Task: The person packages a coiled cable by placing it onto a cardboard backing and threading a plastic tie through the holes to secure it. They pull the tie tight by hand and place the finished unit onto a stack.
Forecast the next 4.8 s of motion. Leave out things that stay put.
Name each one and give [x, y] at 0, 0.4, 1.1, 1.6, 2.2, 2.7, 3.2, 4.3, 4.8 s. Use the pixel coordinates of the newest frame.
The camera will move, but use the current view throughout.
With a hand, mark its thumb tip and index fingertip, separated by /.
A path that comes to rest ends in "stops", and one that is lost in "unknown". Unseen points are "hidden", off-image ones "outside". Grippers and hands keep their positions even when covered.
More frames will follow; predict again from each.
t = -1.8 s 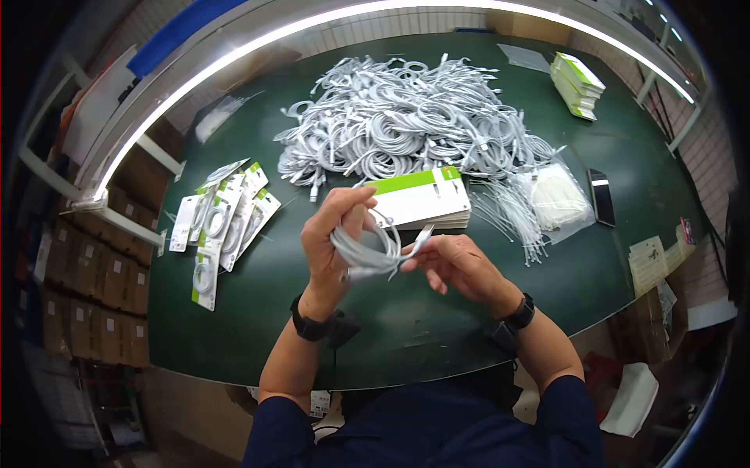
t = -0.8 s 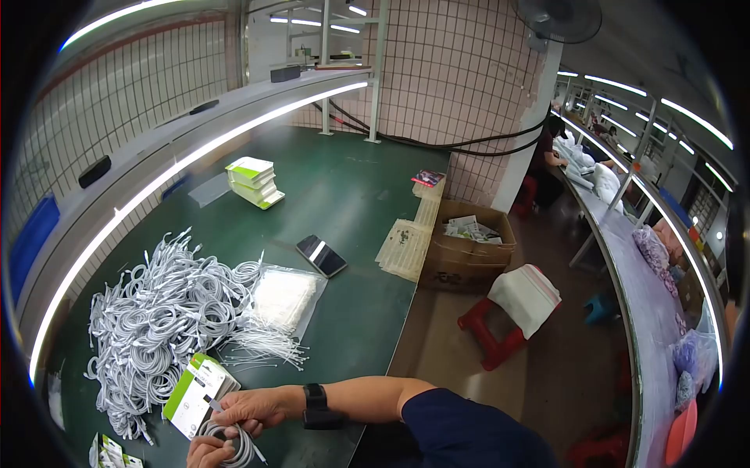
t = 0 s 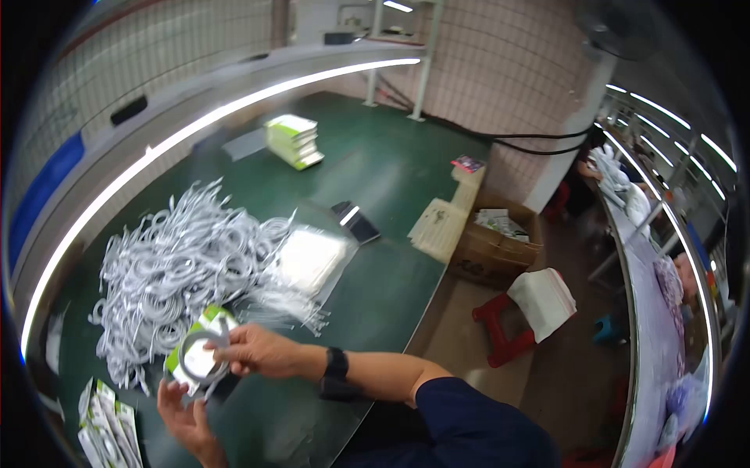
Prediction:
coiled white USB cable: [204, 357] [207, 381] [212, 401] [218, 424] [231, 426] [222, 412] [224, 420] [235, 426] [216, 406]
left hand: [194, 400]/[161, 379] [188, 404]/[193, 381] [183, 415]/[194, 390] [182, 409]/[201, 398] [206, 405]/[221, 400] [194, 410]/[207, 396] [193, 411]/[208, 400] [229, 421]/[222, 415] [212, 406]/[175, 384]
right hand: [217, 354]/[206, 350] [222, 367]/[212, 375] [220, 384]/[211, 390] [225, 415]/[240, 424] [230, 419]/[244, 425] [221, 393]/[223, 404] [223, 403]/[226, 413] [232, 425]/[252, 422] [221, 397]/[239, 405]

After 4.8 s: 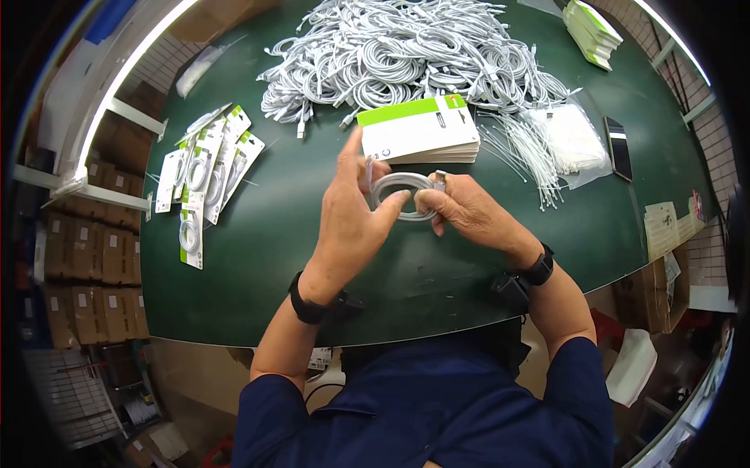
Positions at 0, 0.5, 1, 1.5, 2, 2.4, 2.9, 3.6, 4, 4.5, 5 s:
coiled white USB cable: [403, 195] [426, 165] [427, 176] [411, 178] [415, 193] [423, 194] [433, 177] [483, 112] [491, 110] [509, 101] [415, 167]
left hand: [400, 192]/[374, 140] [443, 214]/[463, 167] [441, 213]/[454, 203] [425, 213]/[433, 203] [414, 224]/[429, 215] [415, 230]/[431, 226] [414, 223]/[417, 214] [419, 161]/[415, 100] [410, 138]/[415, 112] [384, 153]/[398, 135] [411, 206]/[410, 197]
right hand: [419, 191]/[425, 212] [446, 162]/[436, 179] [445, 169]/[434, 154] [439, 208]/[429, 153] [434, 233]/[418, 200] [443, 225]/[439, 198] [447, 219]/[451, 197] [486, 144]/[496, 131] [494, 135]/[505, 123] [518, 132]/[532, 122] [425, 193]/[428, 180]

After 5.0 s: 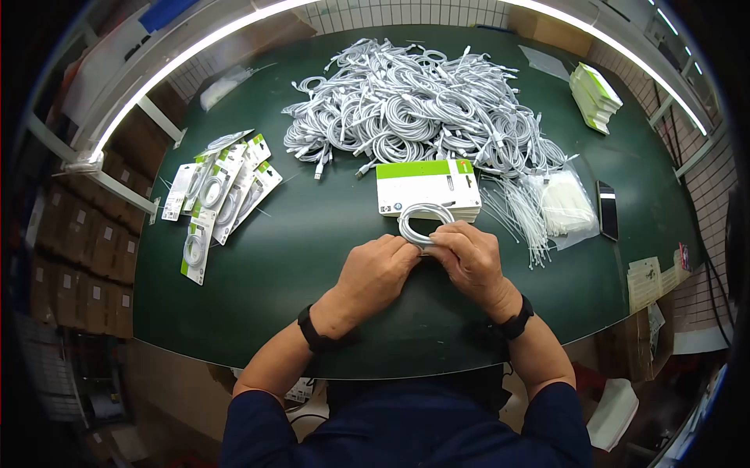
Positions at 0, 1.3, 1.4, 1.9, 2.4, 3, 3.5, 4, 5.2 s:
coiled white USB cable: [425, 223] [411, 239] [409, 240] [401, 250] [401, 253] [402, 251] [391, 237] [389, 235] [458, 323]
green and white backing card: hidden [409, 244] [407, 246] [399, 254] [397, 258] [401, 255] [393, 240] [391, 237] [431, 313]
white plastic zip tie: hidden hidden hidden hidden hidden hidden hidden [515, 256] [485, 230]
left hand: [417, 257]/[417, 249] [406, 271]/[421, 264] [404, 271]/[419, 262] [401, 259]/[412, 253] [393, 250]/[402, 244] [400, 272]/[402, 262] [385, 240]/[382, 232] [384, 240]/[379, 234] [418, 315]/[432, 293]
right hand: [430, 247]/[436, 236] [423, 274]/[423, 260] [420, 274]/[420, 261] [412, 283]/[409, 267] [405, 290]/[401, 267] [407, 286]/[405, 271] [483, 201]/[483, 194] [506, 210]/[509, 204] [478, 223]/[479, 224]

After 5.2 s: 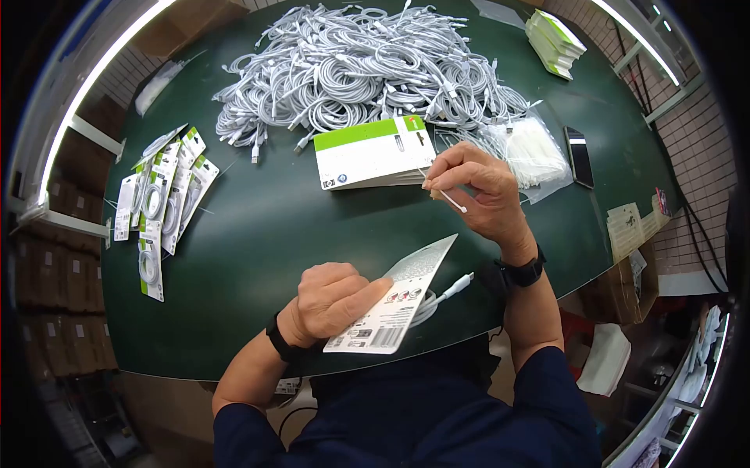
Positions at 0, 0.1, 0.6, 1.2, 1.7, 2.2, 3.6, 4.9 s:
coiled white USB cable: [427, 307] [435, 315] [473, 330] [472, 327] [471, 323] [471, 322] [366, 175] [381, 172]
green and white backing card: [394, 298] [397, 306] [414, 341] [415, 340] [414, 336] [413, 336] [367, 169] [379, 167]
white plastic zip tie: [444, 193] [442, 203] [452, 272] [426, 298] [417, 275] [419, 273] [366, 227] [377, 248]
left hand: [380, 301]/[391, 277] [379, 313]/[392, 288] [390, 336]/[411, 318] [392, 333]/[412, 317] [389, 332]/[407, 315] [390, 332]/[408, 314] [358, 178]/[342, 162] [373, 182]/[355, 160]
right hand: [436, 186]/[437, 187] [431, 200]/[435, 198] [416, 290]/[422, 277] [408, 300]/[404, 296] [399, 293]/[401, 284] [398, 289]/[401, 282] [391, 242]/[373, 236] [395, 237]/[385, 227]

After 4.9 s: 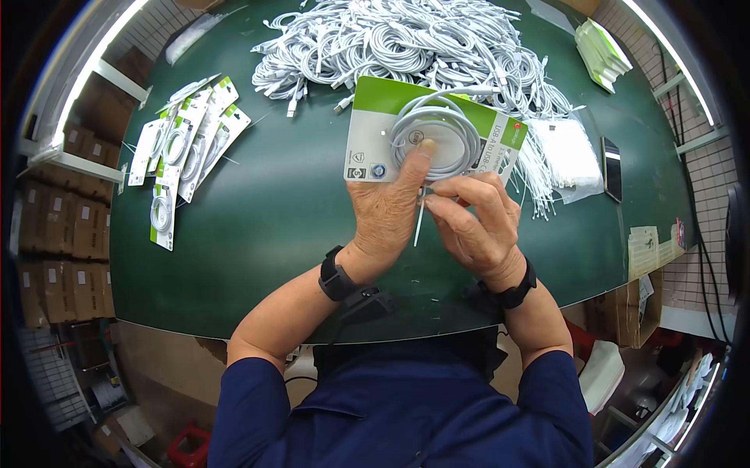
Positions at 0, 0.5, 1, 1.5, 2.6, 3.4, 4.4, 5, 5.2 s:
white plastic zip tie: [420, 218] [430, 219] [430, 220] [437, 235] [436, 240] [429, 229] [436, 232] [432, 237] [430, 236]
left hand: [426, 148]/[409, 123] [425, 151]/[410, 128] [428, 151]/[422, 135] [431, 148]/[418, 125] [426, 144]/[415, 126] [428, 143]/[425, 134] [427, 144]/[421, 128] stops
right hand: [438, 209]/[433, 196] [434, 191]/[433, 182] [435, 189]/[435, 185] [437, 199]/[435, 190] [432, 205]/[436, 198] [429, 203]/[433, 194] [438, 195]/[439, 190] stops

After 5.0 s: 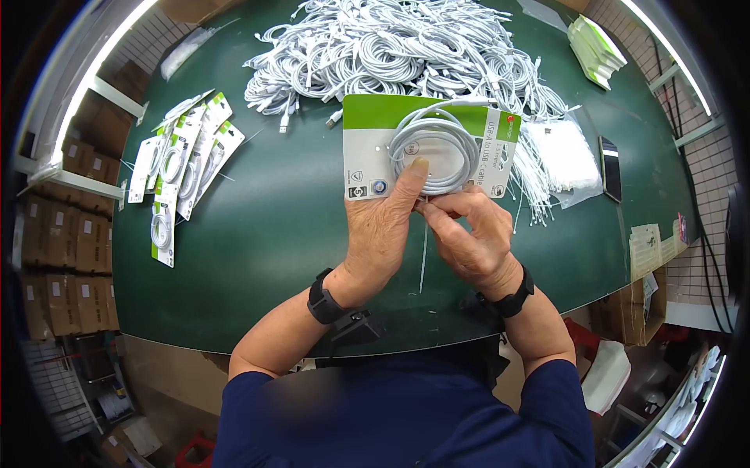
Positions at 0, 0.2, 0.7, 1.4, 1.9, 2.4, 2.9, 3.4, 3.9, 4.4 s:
white plastic zip tie: [424, 252] [423, 251] [421, 252] [422, 252] [424, 249] [415, 244] [444, 187] [448, 148] [438, 213] [440, 212]
left hand: [420, 166]/[414, 142] [417, 164]/[411, 141] [420, 166]/[412, 143] [421, 166]/[413, 143] [420, 164]/[414, 144] [423, 164]/[418, 146] [430, 167]/[428, 159] [425, 162]/[426, 155] [431, 166]/[431, 152] [432, 163]/[431, 151]
right hand: [430, 217]/[428, 211] [430, 212]/[428, 208] [429, 214]/[428, 205] [429, 218]/[427, 208] [431, 210]/[427, 203] [429, 215]/[425, 208] [443, 188]/[456, 187] [447, 178]/[440, 157] [449, 216]/[445, 206] [445, 214]/[451, 209]

